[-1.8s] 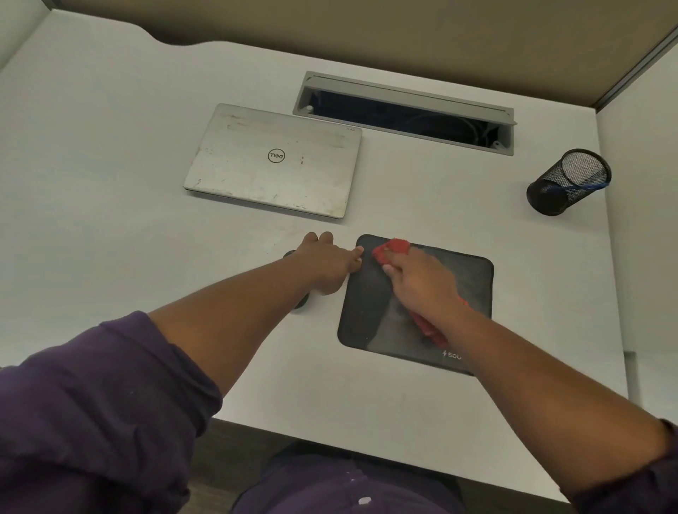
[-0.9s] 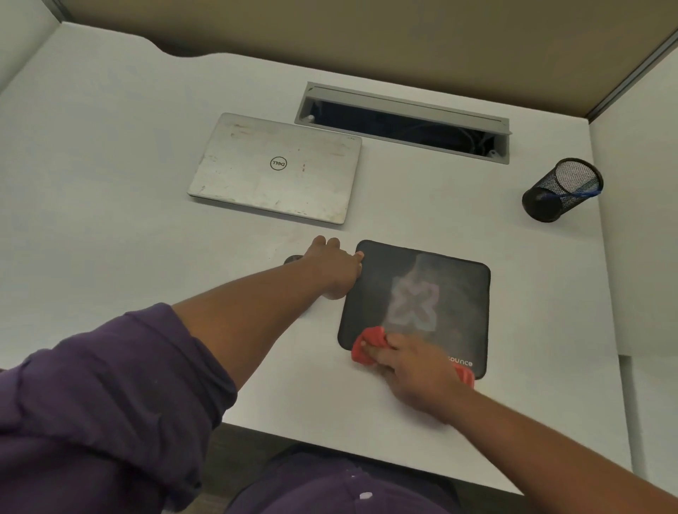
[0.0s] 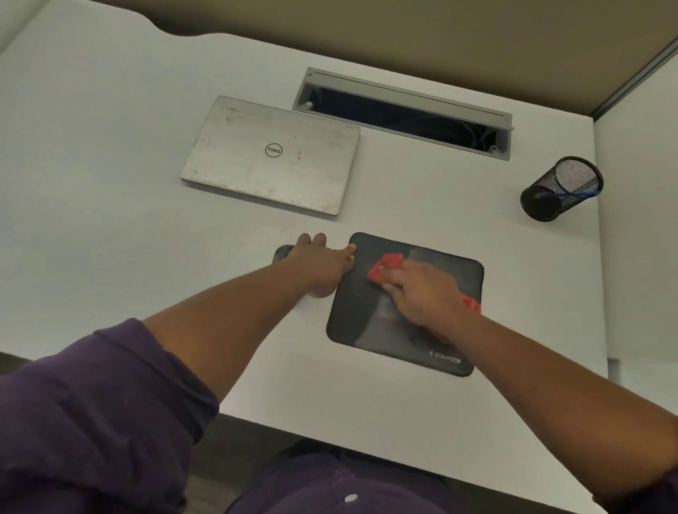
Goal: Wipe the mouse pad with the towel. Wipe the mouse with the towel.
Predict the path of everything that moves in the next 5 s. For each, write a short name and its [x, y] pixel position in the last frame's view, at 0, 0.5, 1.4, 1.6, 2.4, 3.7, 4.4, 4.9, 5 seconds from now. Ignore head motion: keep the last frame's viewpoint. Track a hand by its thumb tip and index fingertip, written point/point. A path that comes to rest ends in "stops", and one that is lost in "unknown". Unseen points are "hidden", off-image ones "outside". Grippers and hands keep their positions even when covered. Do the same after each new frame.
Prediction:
red towel: [422, 297] [428, 277] [396, 268] [399, 277] [389, 334] [382, 353] [327, 339] [321, 320] [321, 317]
left hand: [320, 268]/[351, 257] [322, 272]/[350, 256] [324, 329]/[337, 303] [322, 332]/[339, 301] [315, 360]/[329, 325] [284, 349]/[297, 343] [267, 293]/[260, 287] [264, 307]/[286, 284] [264, 305]/[288, 284]
right hand: [384, 283]/[376, 273] [386, 269]/[381, 262] [361, 251]/[358, 241] [362, 262]/[350, 251] [347, 323]/[339, 307] [339, 326]/[332, 316] [306, 288]/[317, 267] [287, 276]/[286, 259] [287, 275]/[284, 258]

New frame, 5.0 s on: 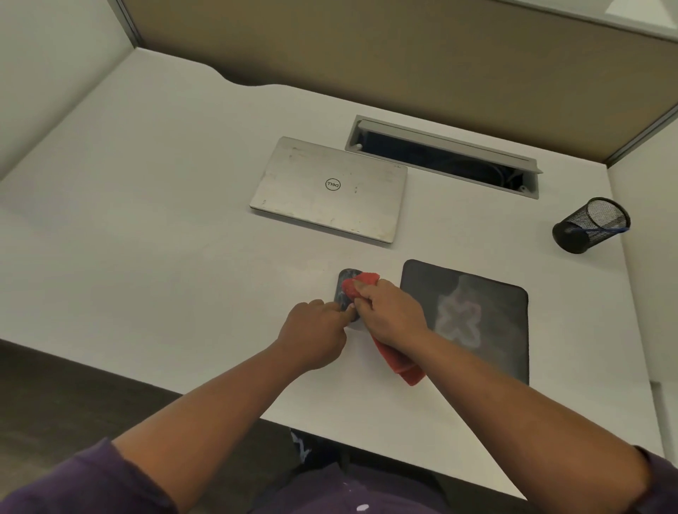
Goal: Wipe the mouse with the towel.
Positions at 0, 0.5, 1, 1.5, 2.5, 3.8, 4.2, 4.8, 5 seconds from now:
red towel: [389, 335] [386, 342] [384, 332] [386, 353] [317, 347] [314, 298] stops
left hand: [336, 322]/[356, 303] [334, 326]/[358, 305] [328, 322]/[357, 300] [329, 321]/[357, 301] [330, 301]/[334, 306] [362, 278]/[350, 289] [364, 276]/[350, 287] [367, 306]/[354, 295] [362, 295]/[357, 290]
right hand: [359, 294]/[352, 279] [359, 299]/[348, 291] [359, 287]/[351, 284] [361, 306]/[352, 300] [362, 313]/[373, 276] [351, 318]/[358, 275] [352, 317]/[359, 274] [352, 315]/[359, 275] [349, 320]/[360, 277]

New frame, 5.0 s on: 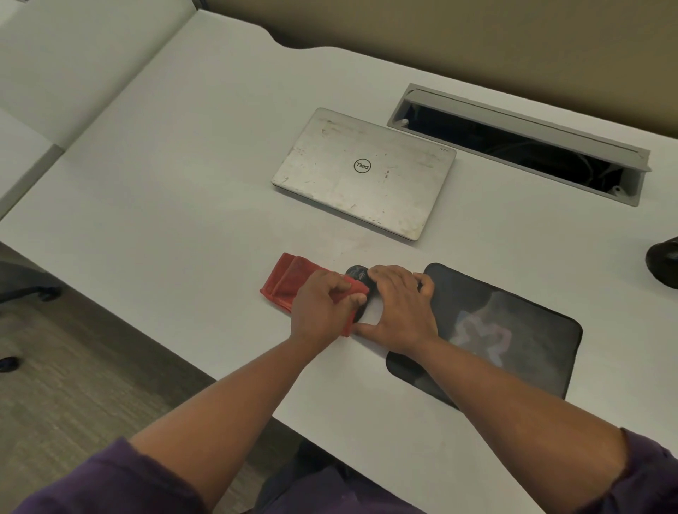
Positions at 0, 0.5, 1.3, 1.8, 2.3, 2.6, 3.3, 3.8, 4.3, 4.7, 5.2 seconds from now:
red towel: [307, 290] [305, 294] [301, 302] [282, 291] [301, 317] [302, 307] [309, 284] [309, 285] [313, 272] [323, 257] [313, 247]
left hand: [363, 297]/[357, 291] [351, 314]/[344, 298] [335, 319]/[332, 304] [318, 291]/[314, 284] [352, 328]/[342, 304] [347, 310]/[347, 302] [355, 273]/[350, 272] [357, 272]/[350, 278] [360, 256]/[352, 264] [368, 249]/[358, 256] [352, 255]/[348, 255]

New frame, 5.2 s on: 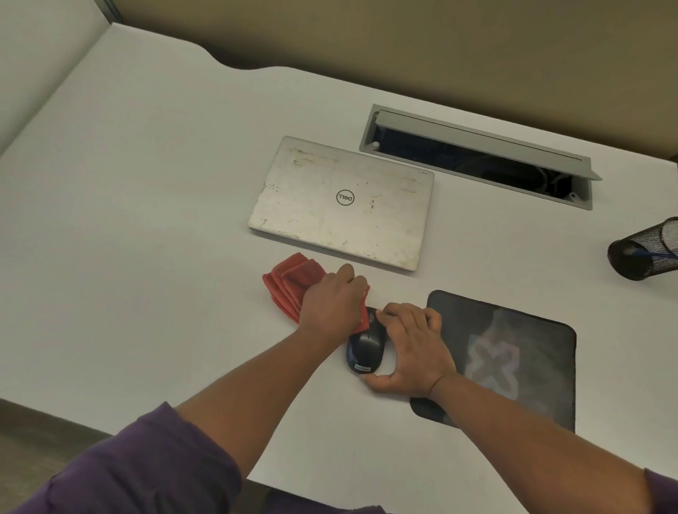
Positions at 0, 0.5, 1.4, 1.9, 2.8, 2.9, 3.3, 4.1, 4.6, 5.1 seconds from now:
red towel: [311, 294] [311, 331] [334, 348] [338, 344] [344, 356] [344, 355] [338, 359] [334, 363] [329, 353] [333, 366]
left hand: [355, 295]/[351, 296] [339, 292]/[334, 302] [365, 349]/[374, 322] [368, 336]/[378, 317] [376, 324]/[377, 321] [375, 333]/[376, 331] [370, 341]/[371, 336] [367, 352]/[370, 347] [367, 353]/[370, 345] [357, 349]/[367, 333]

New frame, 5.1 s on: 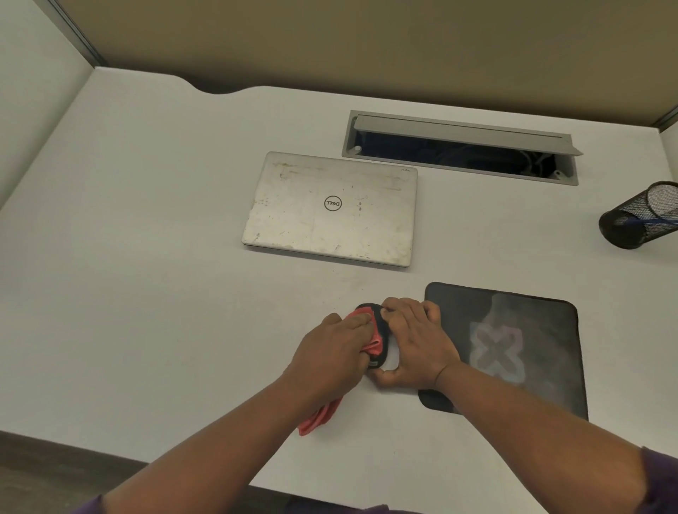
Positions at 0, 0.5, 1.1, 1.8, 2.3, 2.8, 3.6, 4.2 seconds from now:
red towel: [337, 368] [338, 362] [340, 358] [341, 341] [340, 330] [331, 332] [334, 346] [332, 383]
left hand: [359, 349]/[367, 333] [365, 335]/[371, 331] [372, 322]/[372, 320] [390, 350]/[393, 344] [395, 335]/[386, 339] [376, 340]/[385, 318] [365, 324]/[365, 306] [357, 361]/[366, 354]
right hand: [367, 368]/[385, 316] [366, 369]/[381, 318] [368, 369]/[387, 322] [369, 353]/[393, 291] [375, 346]/[401, 280] [368, 348]/[393, 295] [366, 349]/[390, 293] [365, 345]/[382, 310]

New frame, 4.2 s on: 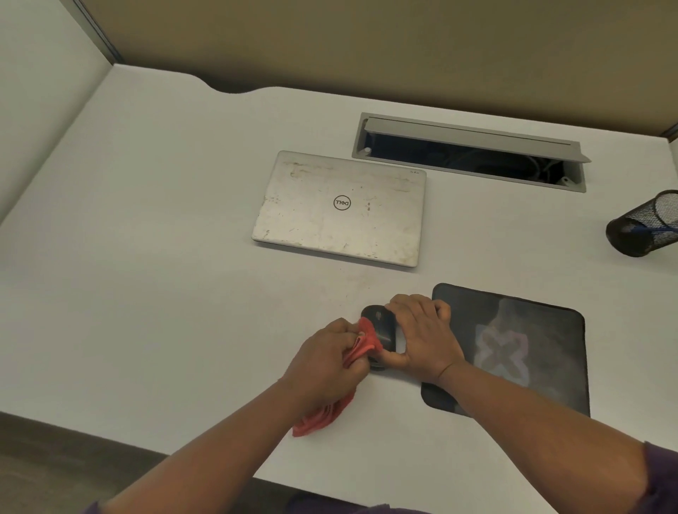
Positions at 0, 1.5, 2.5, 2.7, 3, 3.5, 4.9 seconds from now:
red towel: [337, 378] [334, 330] [360, 347] [362, 339] [347, 333] [349, 316] [348, 338]
left hand: [362, 357]/[371, 351] [375, 337]/[375, 321] [385, 330]/[388, 319] [386, 318]/[391, 309] [390, 355]/[402, 347] [381, 328]/[400, 319] [382, 349]/[392, 331]
right hand: [370, 342]/[387, 309] [370, 361]/[386, 312] [372, 358]/[396, 291] [369, 356]/[401, 282] [379, 351]/[401, 281] [372, 355]/[400, 280] [371, 354]/[400, 281]

